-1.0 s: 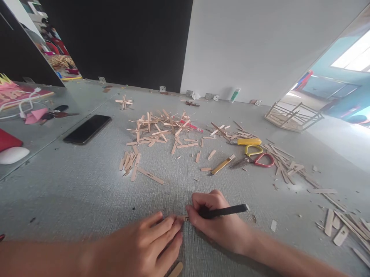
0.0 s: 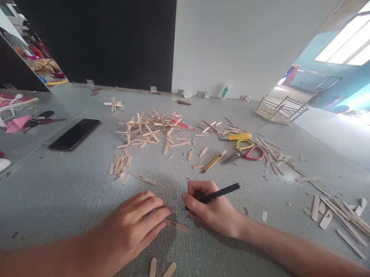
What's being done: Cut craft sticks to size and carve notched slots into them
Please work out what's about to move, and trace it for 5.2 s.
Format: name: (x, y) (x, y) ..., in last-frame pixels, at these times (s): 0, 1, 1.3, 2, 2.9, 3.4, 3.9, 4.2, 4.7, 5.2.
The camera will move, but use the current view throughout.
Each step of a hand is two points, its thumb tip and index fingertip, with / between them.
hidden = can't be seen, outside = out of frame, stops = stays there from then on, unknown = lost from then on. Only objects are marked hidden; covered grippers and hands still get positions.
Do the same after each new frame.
black pen-shaped tool: (215, 195) (196, 182) stops
large yellow and black utility knife: (238, 137) (238, 137) (238, 137) (240, 127) (232, 137) (233, 138) (234, 138) (234, 138) (234, 136) (244, 169)
right hand: (179, 201)/(196, 209) (224, 146)/(225, 144) (230, 143)/(230, 135) (240, 133)/(242, 126) (230, 129)/(231, 121) (229, 133)/(232, 125) unknown

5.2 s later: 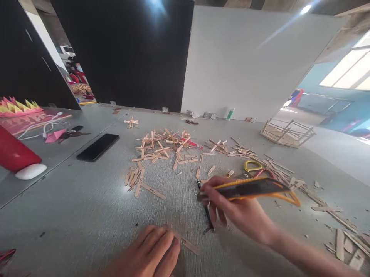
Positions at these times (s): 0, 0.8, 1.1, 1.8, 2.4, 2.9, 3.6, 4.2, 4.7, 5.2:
large yellow and black utility knife: (250, 189) (238, 231) (238, 232) (235, 233) (240, 249) (244, 249) (240, 239) (242, 244) (244, 238) (240, 236)
wooden craft stick with marked slot: (187, 244) (189, 233) (191, 235) (186, 226) (185, 225) (187, 227) (187, 226) (186, 225) (188, 228) (187, 224)
left hand: (169, 263)/(181, 244) outside/(194, 242) outside/(195, 241) outside/(188, 239) (178, 274)/(181, 237) (178, 275)/(183, 239) outside/(182, 242) (179, 273)/(183, 237) (178, 276)/(183, 245) outside/(181, 246)
right hand: (206, 188)/(205, 196) (190, 221)/(195, 232) (189, 221)/(194, 233) (187, 218)/(200, 234) (186, 226)/(202, 236) (189, 228)/(206, 238) (187, 221)/(201, 237) (186, 227)/(203, 237) (190, 224)/(207, 238) (188, 220)/(201, 233)

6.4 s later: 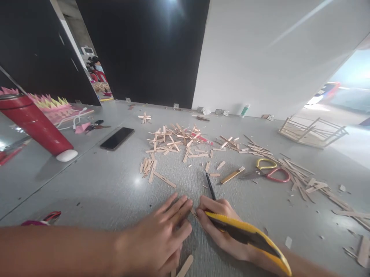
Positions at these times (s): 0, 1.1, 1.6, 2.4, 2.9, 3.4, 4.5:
large yellow and black utility knife: (246, 233) (249, 227) (248, 232) (244, 228) (245, 227) (245, 225) (243, 224)
wooden craft stick with marked slot: (194, 212) (191, 203) (193, 205) (197, 208) (189, 196) (190, 201) (194, 212)
left hand: (183, 248)/(188, 225) (184, 238)/(182, 219) unknown
right hand: (197, 211)/(210, 221) (206, 198)/(209, 210) (204, 201)/(208, 211) (204, 201)/(206, 211) (204, 199)/(203, 208) (203, 199)/(202, 206) (198, 207)/(197, 212)

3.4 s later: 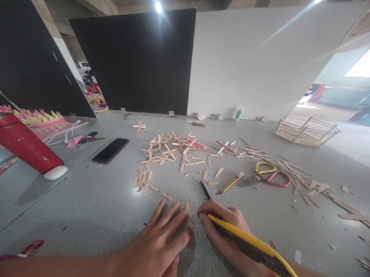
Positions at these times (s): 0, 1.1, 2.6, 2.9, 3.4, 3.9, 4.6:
large yellow and black utility knife: (250, 243) (247, 242) (246, 241) (246, 241) (246, 241) (246, 241) (246, 235)
wooden craft stick with marked slot: (189, 215) (193, 229) stops
left hand: (165, 253)/(190, 236) (178, 274)/(204, 236) (179, 275)/(202, 234) (179, 275)/(202, 234) (178, 276)/(201, 234) outside/(200, 235) (179, 266)/(200, 235)
right hand: (201, 214)/(201, 222) (197, 224)/(197, 230) (197, 221)/(196, 228) (197, 222)/(196, 228) (197, 224)/(196, 229) (197, 223)/(196, 228) (196, 219)/(203, 233)

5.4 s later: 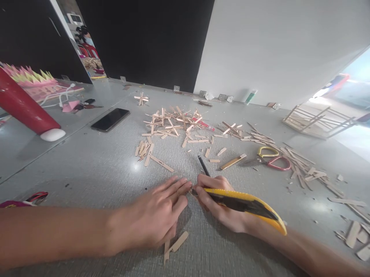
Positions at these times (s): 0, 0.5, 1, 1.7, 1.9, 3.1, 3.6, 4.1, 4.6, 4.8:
large yellow and black utility knife: (243, 202) (250, 200) (243, 201) (241, 197) (239, 197) (254, 196) (254, 200) (247, 199) stops
wooden craft stick with marked slot: (191, 192) (194, 193) (192, 191) (192, 191) (191, 191) (197, 198) (179, 208) (189, 205) stops
left hand: (179, 221)/(190, 196) (178, 221)/(191, 202) (177, 221)/(190, 202) (176, 218)/(187, 201) (174, 218)/(187, 200) (181, 228)/(198, 201) (184, 219)/(177, 197) (179, 216)/(189, 208) (176, 208)/(188, 207) (176, 206)/(187, 207)
right hand: (194, 192)/(210, 198) (197, 187)/(209, 199) (195, 188)/(203, 198) (193, 185)/(208, 199) (194, 186)/(210, 199) (200, 185)/(207, 197) (201, 185)/(206, 195) (200, 186)/(204, 196) stops

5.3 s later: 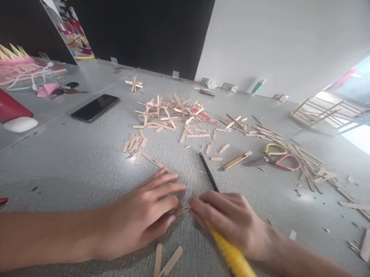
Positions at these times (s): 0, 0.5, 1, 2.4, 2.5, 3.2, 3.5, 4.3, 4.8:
black pen-shaped tool: (210, 174) (210, 174) (258, 188) (236, 207) (236, 209) (234, 205) (234, 206) stops
large yellow and black utility knife: (231, 252) (243, 176) stops
left hand: (172, 211)/(181, 212) (172, 210)/(180, 214) (172, 236)/(185, 230) (180, 243)/(184, 230) (180, 243)/(183, 230) (177, 239)/(183, 229) stops
right hand: (200, 209)/(188, 203) (253, 159)/(230, 149) (222, 176)/(218, 181) (186, 207)/(211, 219) (187, 208)/(212, 218) (186, 205)/(209, 218) (187, 204)/(211, 219) (188, 205)/(209, 219) (188, 207)/(211, 221)

